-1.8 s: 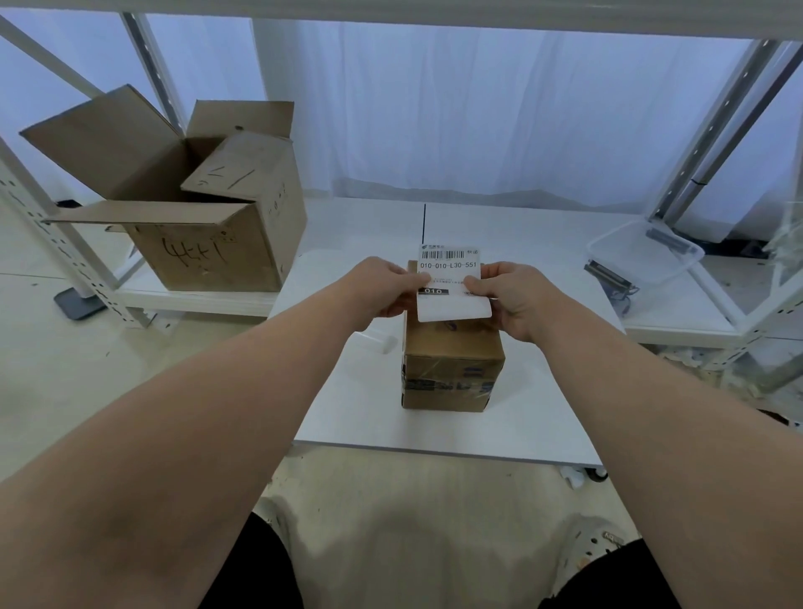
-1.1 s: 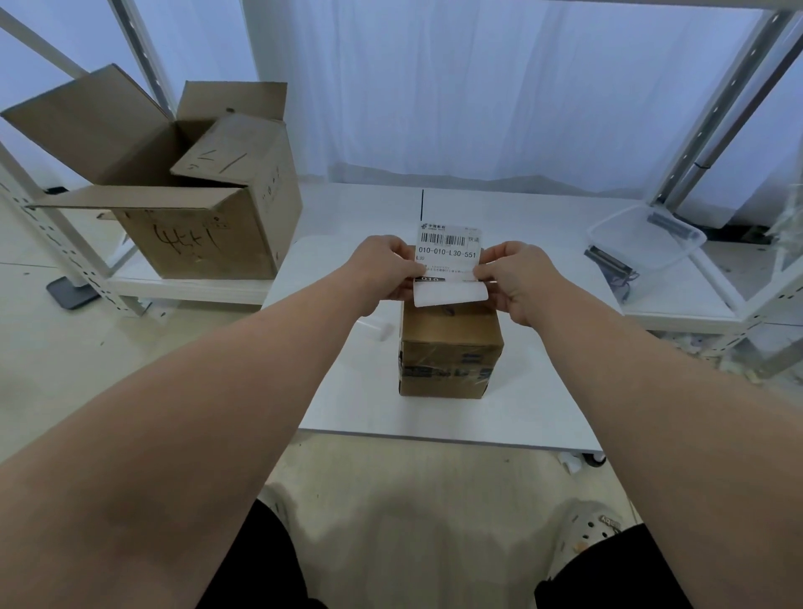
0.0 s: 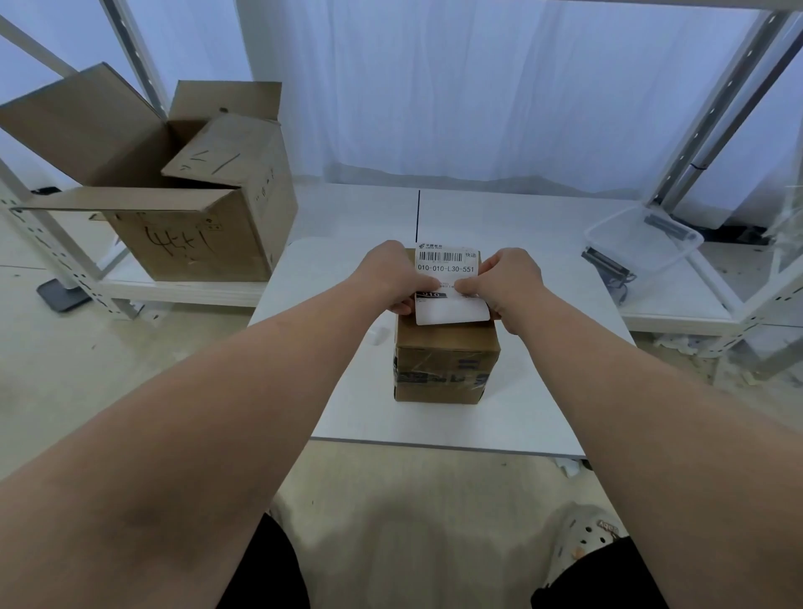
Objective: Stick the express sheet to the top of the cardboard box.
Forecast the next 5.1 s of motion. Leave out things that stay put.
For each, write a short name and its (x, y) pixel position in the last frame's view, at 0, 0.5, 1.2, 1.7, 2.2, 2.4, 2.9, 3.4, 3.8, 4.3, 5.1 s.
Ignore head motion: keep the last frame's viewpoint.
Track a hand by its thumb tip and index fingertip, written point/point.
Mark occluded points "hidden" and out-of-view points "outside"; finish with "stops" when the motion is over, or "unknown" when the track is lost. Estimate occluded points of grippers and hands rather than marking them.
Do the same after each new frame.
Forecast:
left hand: (438, 281)/(417, 277) (435, 286)/(420, 283) (439, 289)/(429, 281) (422, 285)/(417, 282) (434, 287)/(416, 280) (422, 287)/(392, 282) (422, 282)/(413, 282) (440, 283)/(420, 280) (441, 280)/(422, 281) (433, 272)/(413, 274) (441, 263)/(411, 276)
right hand: (452, 285)/(476, 274) (452, 290)/(476, 277) (448, 291)/(470, 277) (460, 291)/(474, 279) (453, 287)/(475, 285) (451, 288)/(475, 285) (454, 289)/(476, 287) (450, 284)/(480, 282) (446, 289)/(472, 290) (454, 279)/(477, 288) (451, 270)/(480, 283)

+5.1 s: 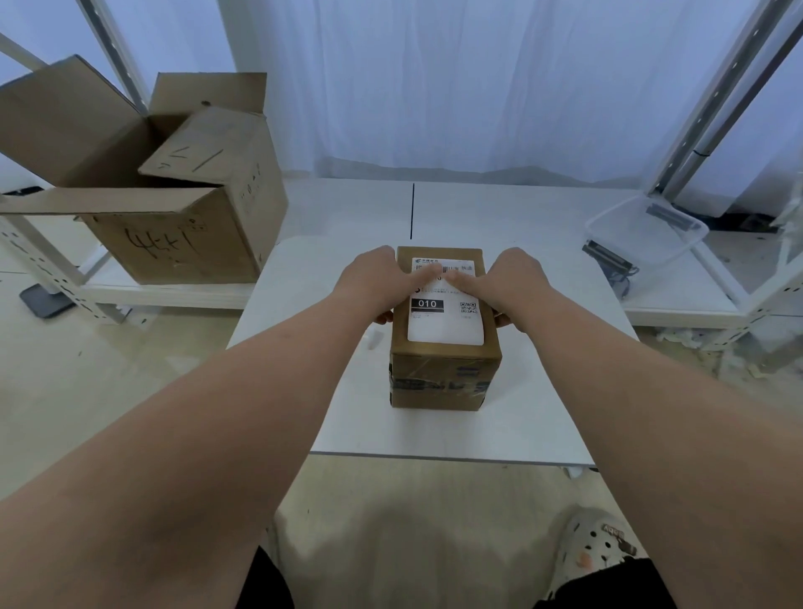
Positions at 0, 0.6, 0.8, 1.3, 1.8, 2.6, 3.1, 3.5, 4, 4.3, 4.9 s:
left hand: (435, 264)/(403, 278) (421, 261)/(401, 276) (415, 263)/(393, 277) (424, 277)/(436, 269) (427, 268)/(439, 268) (423, 273)/(429, 260) (424, 271)/(428, 258) (423, 268)/(427, 255) (416, 264)/(420, 255) (410, 266)/(420, 260) (428, 255)/(431, 242)
right hand: (445, 271)/(477, 285) (446, 266)/(477, 282) (460, 265)/(479, 291) (471, 280)/(451, 288) (475, 276)/(453, 285) (456, 277)/(437, 276) (438, 267)/(423, 262) (458, 266)/(447, 262) (431, 258)/(418, 259) (465, 257)/(461, 252) (466, 256)/(462, 250)

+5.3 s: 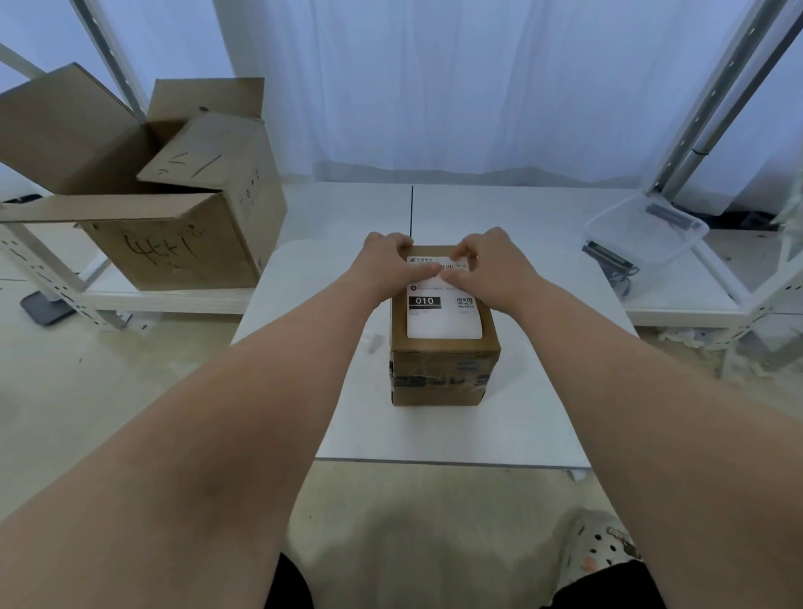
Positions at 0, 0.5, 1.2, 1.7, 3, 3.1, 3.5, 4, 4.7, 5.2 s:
white express shipping label: (443, 296) (444, 297) (444, 295) (443, 297) (443, 297) (443, 296) (443, 295) (440, 280) (449, 282) (446, 284)
left hand: (440, 265)/(410, 239) (411, 244)/(411, 241) (434, 257)/(415, 245) (415, 254)/(414, 242) (416, 261)/(407, 233) (411, 276)/(413, 247) (423, 367)/(417, 271) (431, 351)/(424, 266) (441, 267)/(416, 260) (447, 292)/(422, 256)
right hand: (441, 266)/(453, 253) (462, 245)/(463, 240) (462, 245)/(461, 242) (453, 262)/(458, 242) (457, 252)/(456, 236) (447, 254)/(440, 253) (453, 285)/(440, 273) (435, 293)/(405, 287) (450, 260)/(444, 254) (446, 289)/(444, 255)

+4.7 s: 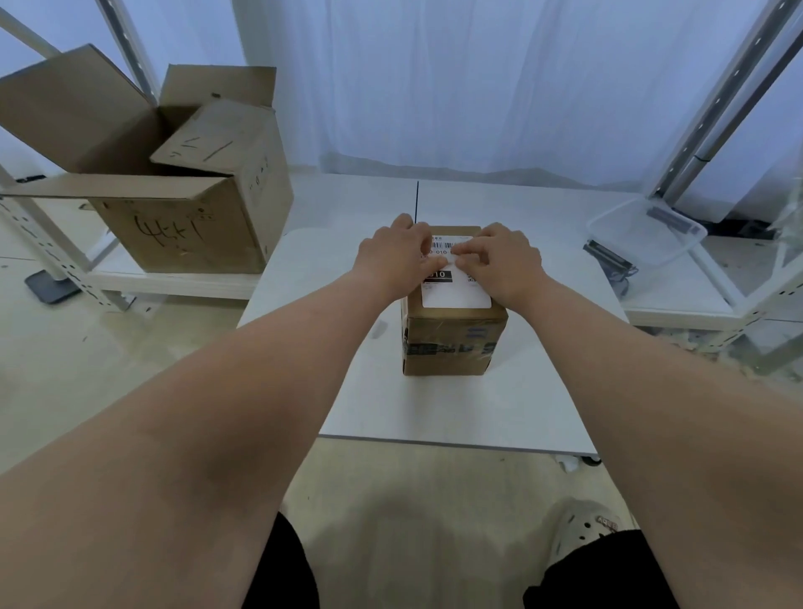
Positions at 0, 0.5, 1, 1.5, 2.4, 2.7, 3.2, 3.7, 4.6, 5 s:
left hand: (447, 256)/(423, 249) (452, 280)/(429, 245) (453, 317)/(435, 251) (447, 279)/(435, 250) (430, 267)/(429, 240) (469, 281)/(466, 249) (429, 240)/(411, 213) (463, 278)/(431, 233) (452, 232)/(410, 238) (438, 228)/(406, 244)
right hand: (456, 250)/(450, 244) (452, 277)/(450, 245) (453, 314)/(459, 253) (470, 301)/(469, 255) (482, 292)/(479, 263) (482, 296)/(480, 268) (497, 276)/(482, 265) (477, 249)/(471, 233) (461, 237)/(484, 255) (476, 235)/(476, 264)

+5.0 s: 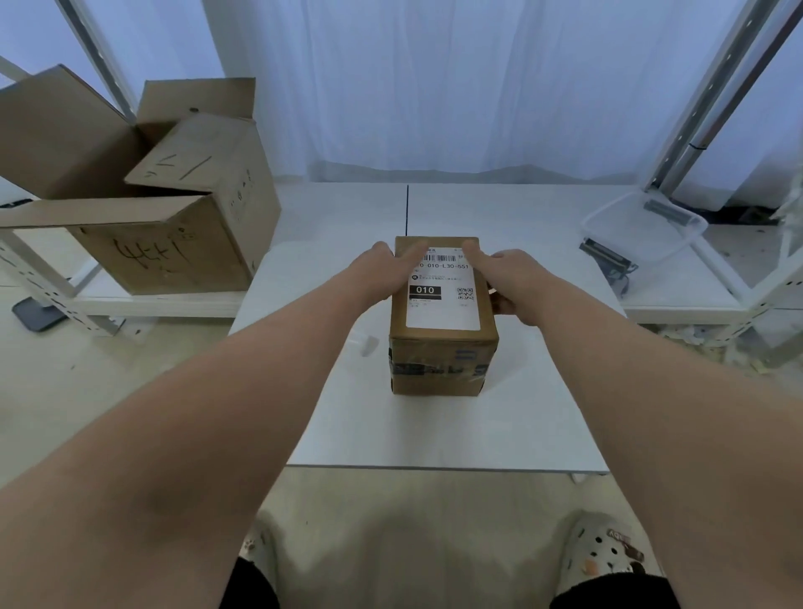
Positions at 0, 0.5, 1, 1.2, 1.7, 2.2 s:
white express shipping label: (443, 286) (439, 288) (439, 292) (438, 297) (438, 302) (431, 290)
small taped cardboard box: (442, 321) (437, 326) (436, 330) (435, 334) (436, 342) (433, 328)
left hand: (423, 239)/(393, 256) (418, 273)/(399, 261) (424, 323)/(400, 259) (417, 338)/(392, 260) (420, 347)/(410, 277) (398, 329)/(410, 284)
right hand: (463, 245)/(466, 274) (442, 293)/(471, 261) (445, 330)/(453, 272) (450, 346)/(461, 267) (443, 356)/(449, 279) (474, 334)/(465, 272)

